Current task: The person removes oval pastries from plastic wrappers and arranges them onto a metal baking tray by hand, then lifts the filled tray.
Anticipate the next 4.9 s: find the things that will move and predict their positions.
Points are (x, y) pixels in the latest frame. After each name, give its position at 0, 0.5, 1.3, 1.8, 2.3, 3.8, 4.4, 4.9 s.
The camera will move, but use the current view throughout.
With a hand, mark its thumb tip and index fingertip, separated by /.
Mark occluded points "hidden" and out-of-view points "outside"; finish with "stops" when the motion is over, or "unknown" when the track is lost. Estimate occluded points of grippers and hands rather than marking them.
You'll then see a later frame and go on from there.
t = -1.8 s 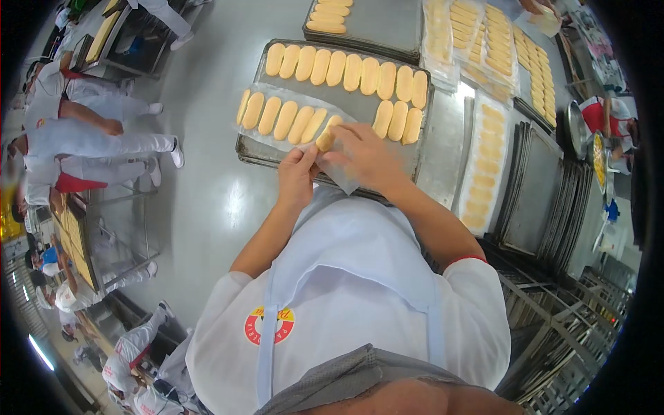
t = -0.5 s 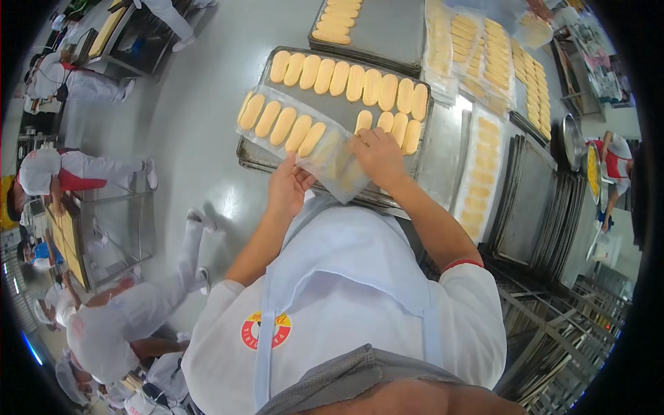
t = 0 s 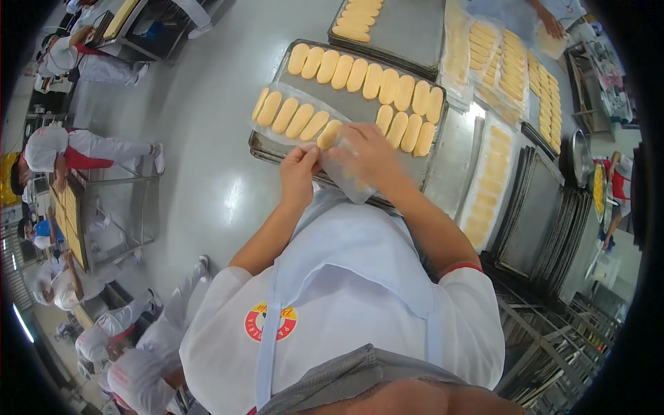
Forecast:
translucent paper liner sheet: (316, 140) (316, 145) (317, 142) (316, 148) (307, 152) (304, 147) (293, 151) (283, 142)
oval yellow pastry: (329, 134) (333, 129) (359, 118) (369, 112) stops
oval yellow pastry: (314, 126) (312, 125) (306, 129) (308, 135) (308, 142) (349, 109) (343, 110) (343, 110)
oval yellow pastry: (300, 120) (295, 122) (293, 123) (289, 126) (295, 129) (295, 137) (276, 128) (327, 91)
oval yellow pastry: (270, 109) (268, 114) (265, 109) (264, 118) (269, 128) (280, 113) (280, 114) (273, 109)
oval yellow pastry: (260, 104) (257, 109) (257, 104) (254, 114) (254, 126) (271, 100) (270, 104) (271, 95)
left hand: (314, 149)/(318, 150) (310, 146)/(311, 142) (290, 141)/(294, 144) (294, 150)/(293, 154) (293, 151)/(295, 148) (274, 140)/(278, 143) (278, 130)/(283, 130) (259, 136)/(261, 131)
right hand: (338, 150)/(343, 131) (342, 134)/(341, 124) (354, 145)/(352, 136) (355, 137)/(358, 123) (309, 154)/(310, 136) (345, 140)/(342, 131) (284, 141)/(290, 126) (343, 98)/(350, 87)

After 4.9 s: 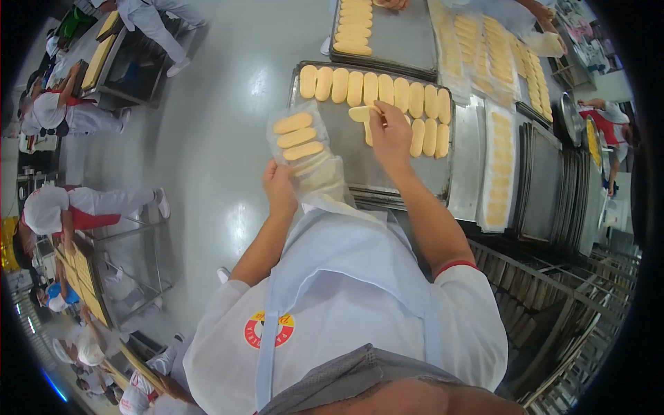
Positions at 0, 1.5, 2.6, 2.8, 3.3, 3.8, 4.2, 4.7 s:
translucent paper liner sheet: (314, 168) (305, 179) (306, 174) (291, 171) (286, 177) (291, 173) (299, 177) (261, 170)
oval yellow pastry: (303, 151) (348, 108) (341, 118) stops
oval yellow pastry: (297, 137) (283, 135) (320, 138) (329, 126) (318, 130) (323, 116) stops
oval yellow pastry: (293, 122) hidden hidden (290, 129) (289, 141) (298, 140) (312, 133) (325, 103)
left hand: (288, 166)/(289, 161) (269, 167)/(269, 163) (282, 174)/(281, 169) (262, 176)/(263, 167) (256, 176)/(261, 166) (259, 171)/(267, 158) (265, 172)/(276, 161) (229, 176)/(249, 144)
right hand: (371, 116)/(375, 105) (353, 115)/(356, 105) (326, 130)/(326, 123) (344, 111)/(342, 112) (322, 156)/(315, 140) (322, 134)/(323, 123) (303, 130)/(306, 123) (332, 94)/(333, 88)

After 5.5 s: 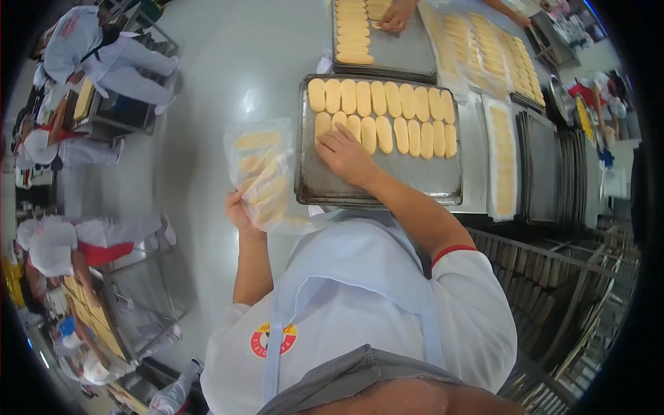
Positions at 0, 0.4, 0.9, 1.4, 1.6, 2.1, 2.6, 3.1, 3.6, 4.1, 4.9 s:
translucent paper liner sheet: (262, 178) (267, 169) (301, 150) (328, 137) (326, 135) (328, 130) (459, 145) (526, 149) (517, 155) (512, 154) (511, 157)
left hand: (237, 195)/(250, 168) (240, 185)/(259, 160) (271, 163)/(291, 144) (305, 140)/(316, 126) (303, 138)/(314, 124) (304, 138)/(314, 123) (414, 107)/(449, 111) (512, 121)/(521, 118) (502, 120)/(500, 117) (491, 123)/(484, 115) (499, 151)/(492, 136)
right hand: (328, 158)/(321, 148) (331, 159)/(326, 150) (364, 155)/(367, 135) (368, 155)/(373, 135) (357, 157)/(361, 135) (360, 159)/(370, 135) (419, 196)/(419, 161) (507, 187)/(500, 177) (517, 199)/(516, 201) (515, 194)/(527, 186) (509, 97)/(512, 87)

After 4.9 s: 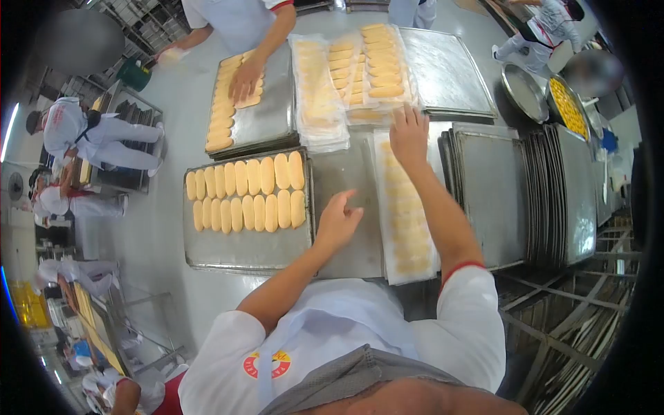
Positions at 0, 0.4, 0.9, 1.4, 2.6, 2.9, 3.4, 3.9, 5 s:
translucent paper liner sheet: (384, 64) (384, 64) (370, 84) (386, 152) (204, 254) (198, 256) (208, 261) (202, 262) (208, 265)
oval yellow pastry: hidden hidden hidden hidden (165, 240) (168, 237) (172, 232) (177, 227) (187, 215)
oval yellow pastry: hidden hidden hidden hidden (161, 249) (157, 253) (161, 257) (166, 261) (167, 266)
oval yellow pastry: hidden hidden hidden hidden (168, 252) (164, 257) (169, 261) (174, 264) (177, 264)
oval yellow pastry: hidden hidden hidden hidden (184, 253) (182, 256) (192, 265) (195, 264) (196, 261)
oval yellow pastry: hidden hidden hidden (374, 130) (192, 259) (188, 263) (200, 266) (203, 265) (206, 262)
oval yellow pastry: hidden hidden hidden (377, 147) (200, 263) (195, 266) (208, 268) (210, 266) (215, 262)
oval yellow pastry: hidden hidden hidden (382, 168) (207, 267) (203, 272) (216, 270) (218, 269) (225, 264)
oval yellow pastry: hidden hidden hidden hidden (216, 271) (210, 277) (225, 274) (227, 276) (235, 266)
oval yellow pastry: hidden hidden hidden hidden (224, 277) (218, 284) hidden hidden (245, 274)
left hand: (359, 210)/(351, 192) (337, 232)/(336, 220) (348, 164)/(365, 170) (355, 123)/(377, 123) (161, 255)/(164, 244) (161, 256)/(167, 246) (168, 261)/(182, 256) (165, 268)/(175, 258) (177, 275)/(183, 267)
right hand: (392, 126)/(396, 109) (382, 100)/(378, 95) (387, 127)/(387, 122) (379, 214)/(376, 212) (252, 278)/(246, 274) (199, 269)/(186, 262) (167, 262)/(157, 261) (164, 225)/(165, 219) (187, 236)/(181, 230)

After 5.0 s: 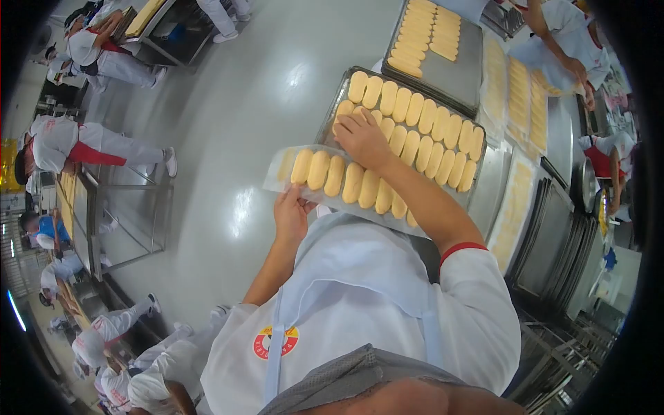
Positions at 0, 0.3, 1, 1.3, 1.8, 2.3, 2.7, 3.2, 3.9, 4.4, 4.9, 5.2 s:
translucent paper liner sheet: (351, 187) (347, 179) (362, 175) (378, 176) (412, 177) (404, 164) (381, 165) (372, 171) (383, 155) (380, 143) (373, 161) (354, 155)
oval yellow pastry: (302, 167) (307, 155) (360, 144) (389, 152) (438, 166) (453, 163) (477, 195) (461, 211) stops
oval yellow pastry: (319, 170) hidden hidden hidden (433, 175) (445, 171) (475, 196) (450, 208) stops
oval yellow pastry: (335, 175) hidden hidden hidden hidden hidden (392, 155) (378, 158) (428, 175) (435, 177) (466, 184) (443, 207)
oval yellow pastry: (353, 183) hidden hidden hidden hidden (398, 167) (376, 159) (363, 156) (402, 170) (385, 161) (370, 153) (353, 147)
oval yellow pastry: (368, 188) hidden hidden hidden hidden (404, 174) (381, 171) (370, 168) (404, 182) (387, 173) (372, 165) (360, 160)
oval yellow pastry: (384, 196) hidden hidden hidden hidden (412, 191) (392, 185) (381, 182) hidden hidden (379, 179) (371, 175)
oval yellow pastry: (399, 203) (401, 202) (406, 197) (411, 201) (418, 208) (417, 207) (402, 198) (392, 194) hidden hidden (387, 193) (380, 188)
oval yellow pastry: (413, 217) (416, 194) (418, 207) (433, 211) (429, 219) (423, 223) (413, 212) (403, 208) hidden hidden (396, 209) (389, 204)
left hand: (294, 183)/(303, 175) (304, 175)/(312, 165) (343, 155)/(354, 151) (364, 159)/(375, 154) (400, 160)/(405, 154) (377, 130)/(381, 125) (337, 120)/(348, 115) (332, 148)/(332, 145) (378, 162)/(382, 159) (386, 162)/(389, 149) (346, 134)/(346, 121) (338, 153)/(336, 148)
right hand: (339, 140)/(339, 130) (318, 173)/(317, 146) (358, 162)/(363, 139) (391, 170)/(394, 149) (437, 177)/(442, 157) (457, 175)/(460, 163) (481, 207)/(485, 192) (441, 229)/(450, 215) (402, 198)/(422, 175) (418, 179)/(428, 166) (466, 194)/(472, 186) (425, 227)/(432, 220)

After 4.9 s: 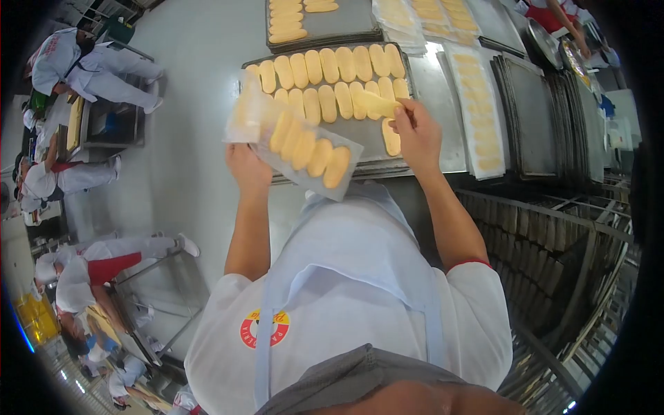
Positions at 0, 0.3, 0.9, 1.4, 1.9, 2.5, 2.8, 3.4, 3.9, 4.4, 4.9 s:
translucent paper liner sheet: (288, 137) (276, 142) (281, 144) (271, 130) (279, 139) (265, 101) (255, 135) (265, 135) (276, 157) (279, 156) (289, 131)
oval yellow pastry: (378, 104) (370, 141) (374, 134) (368, 138) stops
oval yellow pastry: (281, 132) (271, 134) (272, 130) (302, 135) (298, 115) (328, 104) (358, 94) (352, 140) stops
oval yellow pastry: (293, 141) (287, 141) (287, 139) hidden hidden (324, 120) (352, 110) (333, 148) (328, 137) stops
oval yellow pastry: (304, 149) (302, 149) (302, 149) hidden hidden hidden (284, 138) (271, 141) (275, 157) (277, 150) (279, 142)
oval yellow pastry: (320, 158) (318, 156) (317, 157) hidden hidden hidden (292, 148) (288, 148) (292, 160) hidden hidden
oval yellow pastry: (337, 167) (335, 166) (334, 165) hidden hidden (304, 159) (302, 158) (305, 158) (312, 164) hidden hidden
left hand: (248, 130)/(246, 119) (259, 148)/(258, 144) (257, 149)/(263, 142) (288, 140)/(293, 131) (290, 137)/(285, 123) (254, 130)/(262, 120) (235, 131)/(245, 118) (253, 153)/(256, 146) (257, 157)/(263, 142) (268, 153)/(271, 136) (274, 148)/(280, 139)
right hand: (395, 114)/(398, 102) (377, 169)/(378, 159) (376, 161)/(380, 156) (303, 147)/(304, 120) (319, 128)/(317, 110) (343, 111)/(337, 99) (368, 105)/(366, 95) (350, 173)/(347, 152) (355, 160)/(351, 144) (305, 161)/(300, 137) (293, 153)/(287, 142)

